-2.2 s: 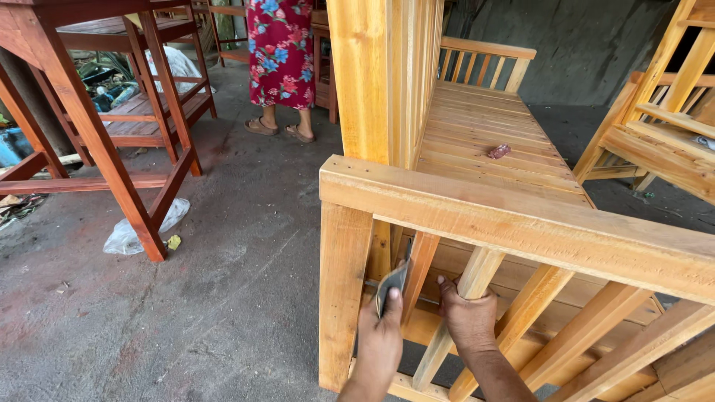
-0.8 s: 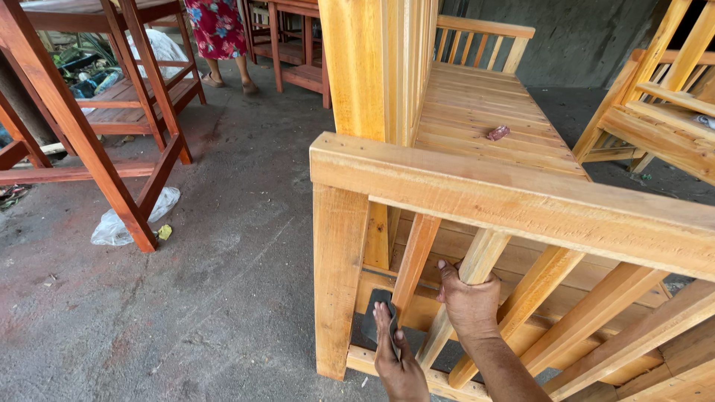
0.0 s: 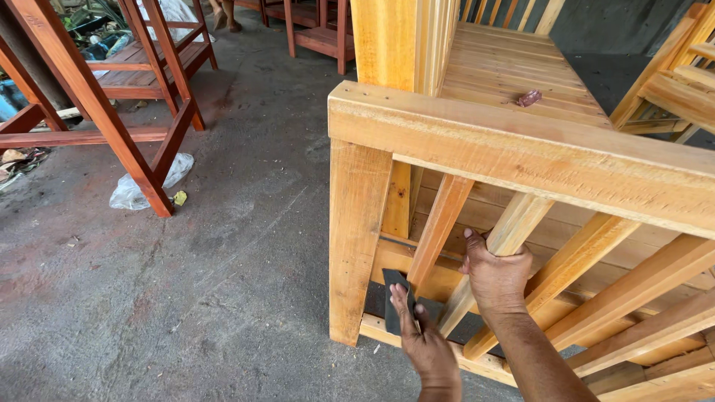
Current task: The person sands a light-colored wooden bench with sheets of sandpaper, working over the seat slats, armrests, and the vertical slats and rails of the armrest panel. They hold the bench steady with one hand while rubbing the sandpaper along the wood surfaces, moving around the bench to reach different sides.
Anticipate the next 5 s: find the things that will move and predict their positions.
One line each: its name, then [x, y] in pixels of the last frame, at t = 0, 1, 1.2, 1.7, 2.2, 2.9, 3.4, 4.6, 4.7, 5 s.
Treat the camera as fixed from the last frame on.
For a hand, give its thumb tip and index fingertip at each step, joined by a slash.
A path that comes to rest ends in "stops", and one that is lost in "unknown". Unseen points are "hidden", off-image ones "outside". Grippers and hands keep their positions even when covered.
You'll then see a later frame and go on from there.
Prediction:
dark gray sandpaper sheet: [397, 297] [392, 315] [387, 304] [386, 307] [385, 313] [389, 308] [387, 319] [392, 311] [400, 329] [406, 323]
left hand: [428, 294]/[404, 270] [383, 293]/[387, 282] [396, 306]/[406, 322] [390, 291]/[397, 297] [393, 294]/[387, 306] [391, 295]/[401, 307] [385, 299]/[395, 314] [397, 305]/[393, 299] [404, 308]/[387, 296] [411, 325]/[385, 308]

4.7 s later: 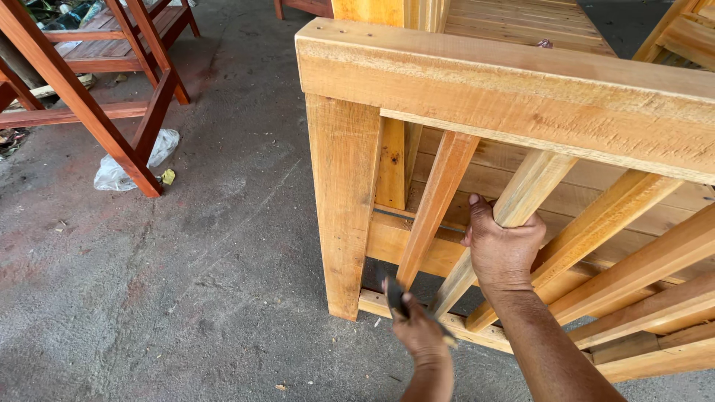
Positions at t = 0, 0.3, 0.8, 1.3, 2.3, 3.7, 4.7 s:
dark gray sandpaper sheet: [400, 301] [406, 295] [396, 285] [402, 264] [409, 235] [400, 232] [412, 226]
left hand: [404, 280]/[386, 268] [411, 296]/[384, 280] [425, 282]/[400, 261] [425, 268]/[402, 240] [433, 265]/[414, 236] [412, 243]/[399, 215] [411, 259]/[403, 210]

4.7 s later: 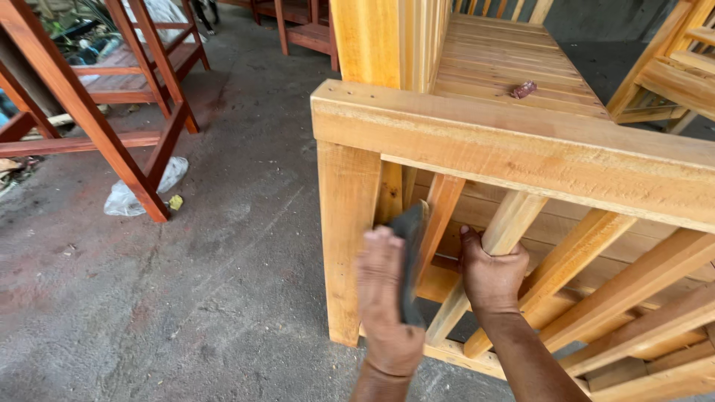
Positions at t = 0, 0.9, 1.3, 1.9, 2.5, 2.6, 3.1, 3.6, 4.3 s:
dark gray sandpaper sheet: [409, 255] [458, 267] [427, 265] [435, 270] [353, 285] [353, 262] [394, 241] [391, 253] [395, 242]
left hand: [408, 285]/[401, 240] [466, 296]/[472, 251] [429, 296]/[413, 258] [440, 374]/[452, 293] [351, 308]/[342, 263] [388, 303]/[363, 267] [414, 266]/[405, 229] [412, 282]/[398, 240] [410, 270]/[403, 237]
right hand: [465, 226]/[467, 245] [504, 231]/[480, 234] [470, 269]/[506, 258] [467, 262]/[461, 253] [511, 247]/[517, 234] [519, 250]/[541, 237] [454, 249]/[459, 241] stops

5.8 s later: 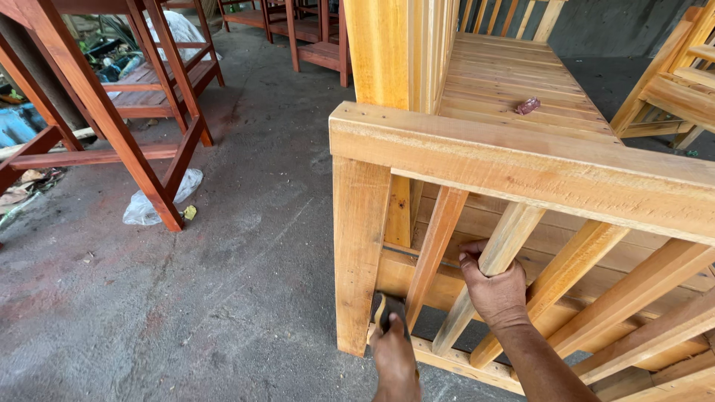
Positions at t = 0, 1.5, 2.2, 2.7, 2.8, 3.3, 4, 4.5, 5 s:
dark gray sandpaper sheet: [390, 314] [390, 304] [385, 313] [389, 316] [389, 315] [387, 317] [390, 314] [380, 355] [388, 367]
left hand: [390, 303]/[399, 302] [394, 297]/[393, 293] [395, 313]/[395, 281] [391, 310]/[396, 304] [395, 313]/[396, 301] [385, 322]/[390, 303] [388, 326]/[392, 313] [368, 360]/[358, 343] [373, 345]/[374, 336]

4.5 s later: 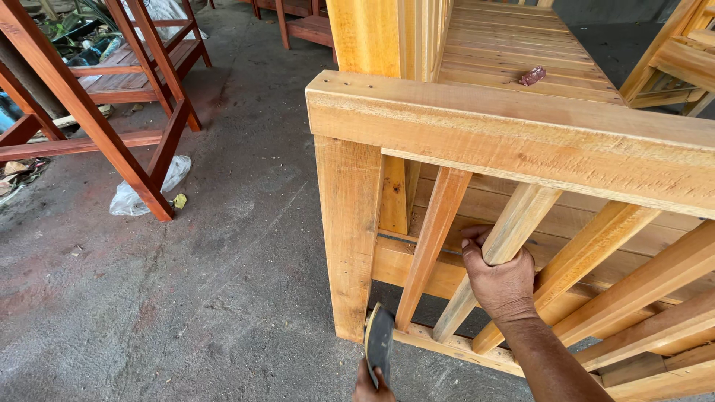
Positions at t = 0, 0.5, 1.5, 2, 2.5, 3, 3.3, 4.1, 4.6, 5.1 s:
dark gray sandpaper sheet: [379, 341] [388, 353] [389, 327] [390, 312] [391, 302] [401, 246] [407, 255] [422, 271] [407, 323] [392, 312]
left hand: [367, 347]/[357, 329] [372, 332]/[373, 321] [366, 315]/[371, 304] [362, 294]/[379, 287] [371, 274]/[374, 271] [373, 223]/[379, 219] [420, 285]/[418, 223] [444, 294]/[433, 254] [414, 302]/[400, 272] [397, 295]/[395, 297]

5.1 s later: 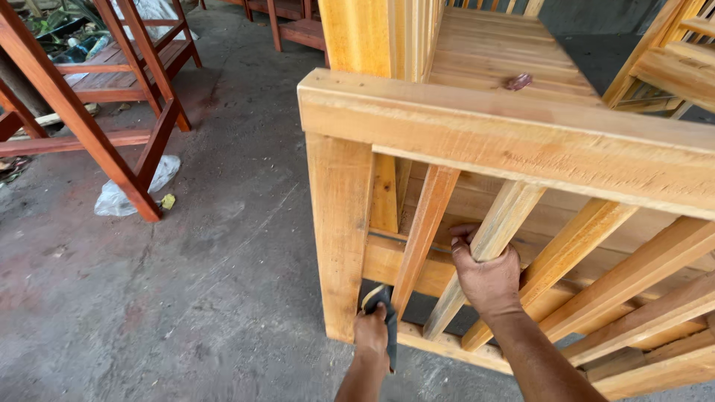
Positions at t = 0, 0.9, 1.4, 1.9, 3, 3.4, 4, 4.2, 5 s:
dark gray sandpaper sheet: [382, 313] [385, 318] [410, 253] [406, 207] [394, 255] [394, 252] [403, 218] [399, 240] [392, 232]
left hand: [386, 295]/[384, 297] [386, 291]/[384, 296] [433, 279]/[414, 244] [425, 248]/[409, 215] [407, 238]/[409, 226] [406, 233]/[412, 234] [410, 224]/[414, 216] [405, 223]/[406, 222] [397, 228]/[393, 225]
right hand: [460, 242]/[455, 237] [458, 240]/[459, 245] [463, 233]/[455, 238] [471, 229]/[455, 234] stops

